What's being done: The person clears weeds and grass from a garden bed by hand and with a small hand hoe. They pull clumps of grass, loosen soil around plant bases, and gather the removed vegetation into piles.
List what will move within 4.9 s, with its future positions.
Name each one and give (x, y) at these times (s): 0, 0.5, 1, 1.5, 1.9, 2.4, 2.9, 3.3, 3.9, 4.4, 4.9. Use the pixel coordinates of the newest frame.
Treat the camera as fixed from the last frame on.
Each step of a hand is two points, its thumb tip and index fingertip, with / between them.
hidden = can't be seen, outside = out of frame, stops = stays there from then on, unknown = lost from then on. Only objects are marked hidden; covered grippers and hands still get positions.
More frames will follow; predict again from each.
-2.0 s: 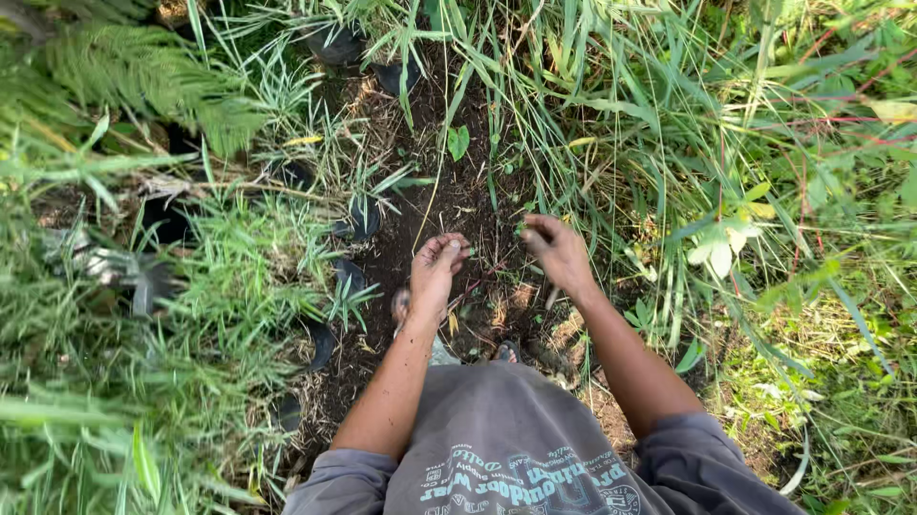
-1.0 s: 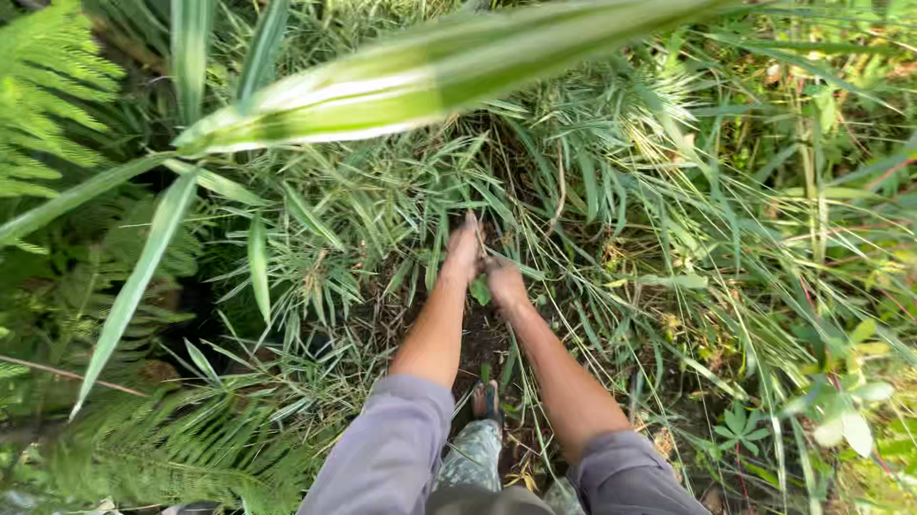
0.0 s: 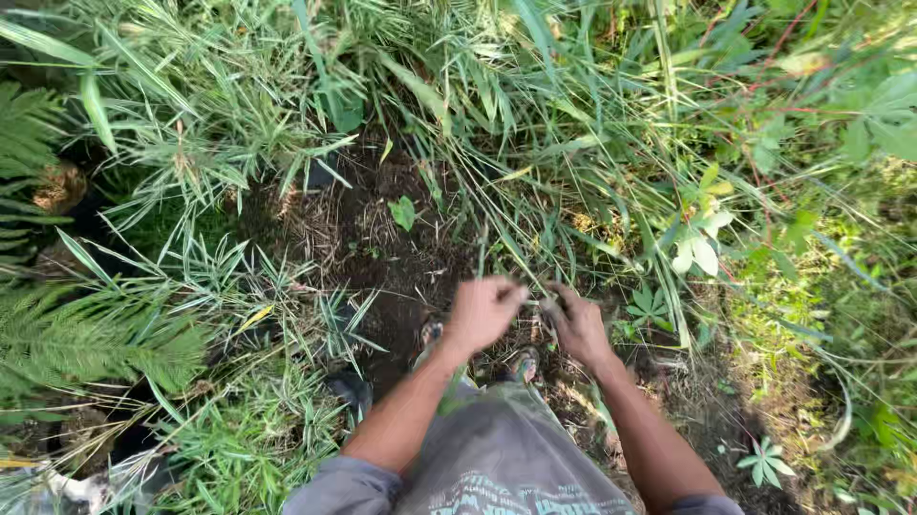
bundle of long green grass: (527, 279) (464, 277) (458, 259) (419, 313) (499, 304) (477, 281) (473, 279) (405, 249) (347, 219) (471, 240) (418, 238)
left hand: (517, 294)/(513, 300) (402, 208)/(416, 204) (407, 245)/(405, 244) (386, 213)/(403, 218) (509, 281)/(521, 292) (468, 294)/(455, 281) (463, 297)/(473, 251) (419, 225)/(434, 228) (272, 177)/(310, 183) (484, 260)/(485, 256) (442, 261)/(441, 271)
right hand: (544, 305)/(548, 286) (540, 335)/(535, 312) (519, 317)/(517, 308) (521, 368)/(503, 350) (456, 362)/(448, 355) (508, 286)/(495, 244) (495, 228)/(485, 253) (413, 271)/(466, 190) (427, 280)/(444, 260) (443, 327)/(457, 319) (444, 332)/(425, 315)

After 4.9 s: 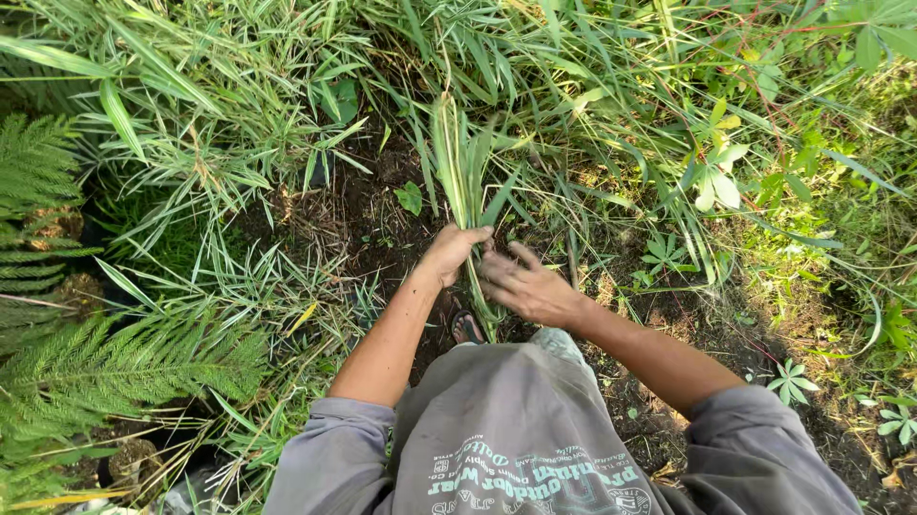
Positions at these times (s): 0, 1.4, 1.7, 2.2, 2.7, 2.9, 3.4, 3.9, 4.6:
bundle of long green grass: (463, 207) (426, 89) (590, 147) (574, 163) (526, 103) (491, 106) (431, 84) (399, 49) (454, 92)
left hand: (491, 227)/(490, 237) (468, 63)/(478, 79) (557, 194)/(549, 175) (536, 187)/(530, 182) (540, 165)/(539, 142) (518, 186)/(515, 181) (388, 122)/(397, 130) (377, 54)/(391, 55) (431, 87)/(435, 98)
right hand: (507, 294)/(487, 280) (542, 211)/(532, 199) (620, 119)/(617, 108) (583, 148)/(592, 143) (522, 139)/(518, 125) (504, 144)/(501, 139) (432, 95)/(439, 94) (407, 81)/(412, 87) (463, 118)/(456, 113)

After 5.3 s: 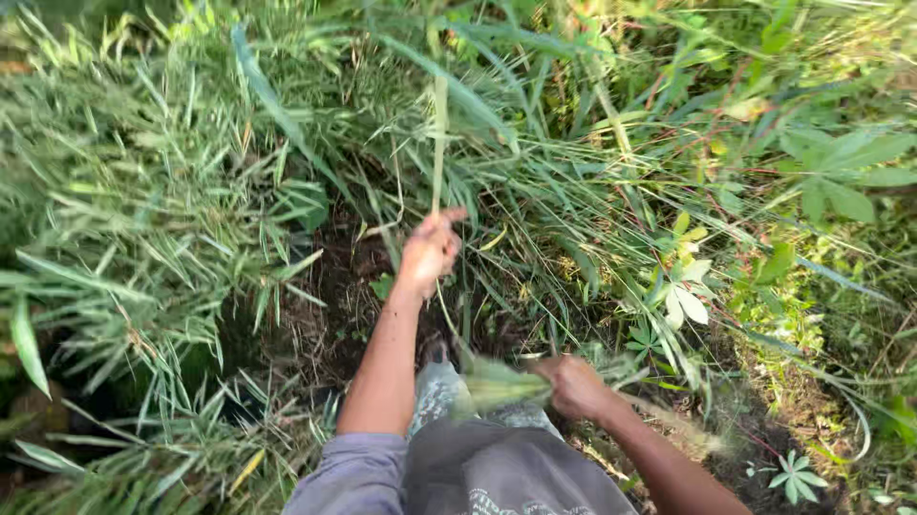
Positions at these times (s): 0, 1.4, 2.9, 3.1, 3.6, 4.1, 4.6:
bundle of long green grass: (509, 386) (460, 285) (506, 303) (497, 318) (515, 295) (426, 257) (384, 222)
left hand: (447, 224)/(466, 218) (389, 235)/(427, 259) (488, 352)/(492, 326) (477, 359)/(474, 326) (515, 347)/(528, 320) (424, 218)/(439, 237) (429, 215)/(417, 212)
right hand: (543, 379)/(520, 361) (632, 329)/(603, 301) (536, 368)/(588, 332) (537, 354)/(576, 307) (578, 291)/(561, 282) (479, 367)/(490, 324) (488, 397)/(498, 387)

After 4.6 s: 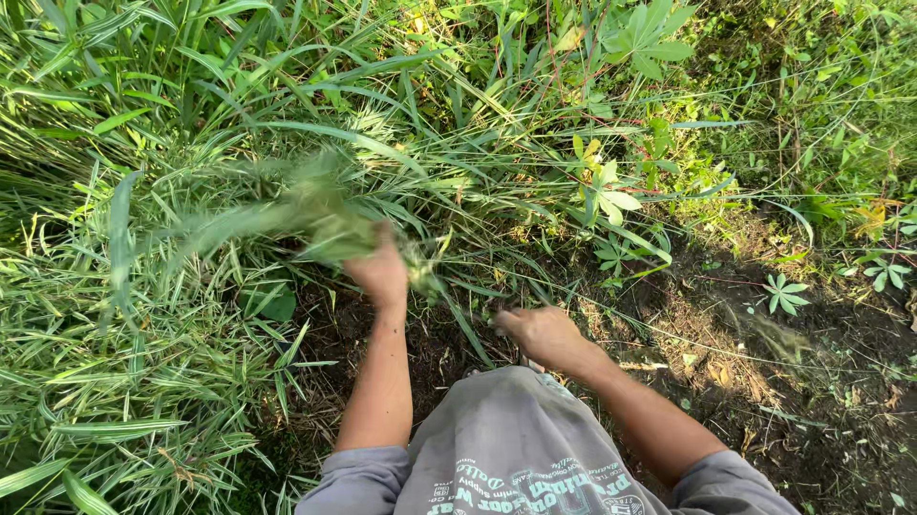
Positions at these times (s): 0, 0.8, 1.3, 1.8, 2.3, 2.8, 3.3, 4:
bundle of long green grass: (351, 236) (547, 268) (735, 304) outside outside outside outside outside
left hand: (382, 211)/(372, 215) (567, 305)/(571, 285) (745, 351)/(744, 349) outside outside outside outside outside
right hand: (504, 328)/(507, 318) (599, 275)/(589, 262) (696, 399)/(792, 353) outside outside outside outside outside

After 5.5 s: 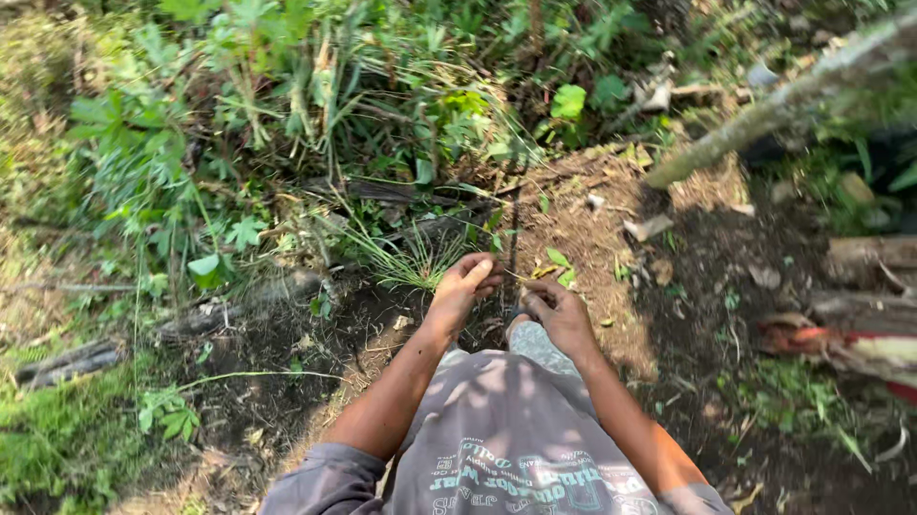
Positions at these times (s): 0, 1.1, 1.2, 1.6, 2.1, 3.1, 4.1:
small thin dry twig: (512, 275) hidden hidden hidden outside outside hidden
left hand: (487, 261)/(497, 257) outside outside outside outside outside outside
right hand: (528, 300)/(524, 288) outside outside outside outside outside outside

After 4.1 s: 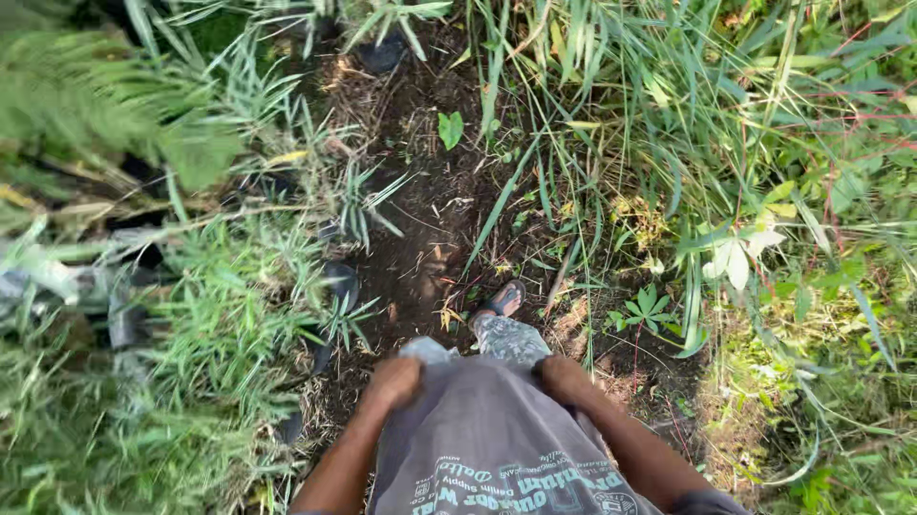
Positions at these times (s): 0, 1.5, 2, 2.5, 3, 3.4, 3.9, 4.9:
wooden-handled curved hand hoe: (565, 266) (565, 266) (565, 266) (565, 266) (565, 266) (565, 266) (565, 266) (529, 241)
small leafy vine weed: hidden (467, 183) (433, 176) (451, 184) (484, 192) (484, 181) stops
clump of grass with yellowed leaves: hidden (554, 198) (554, 198) (548, 202) (555, 195) (568, 200) (509, 219) (516, 223)
left hand: (417, 384)/(413, 379) (443, 196)/(446, 199) (426, 189)/(418, 177) (441, 207)/(439, 190) (464, 205)/(473, 191) (476, 190)/(474, 168) stops
right hand: (541, 371)/(543, 366) (455, 201)/(460, 197) (518, 209)/(526, 204) (535, 213)/(541, 205) (529, 193)/(551, 170) (549, 174)/(579, 171) (509, 228)/(513, 219) (535, 263)/(545, 257)

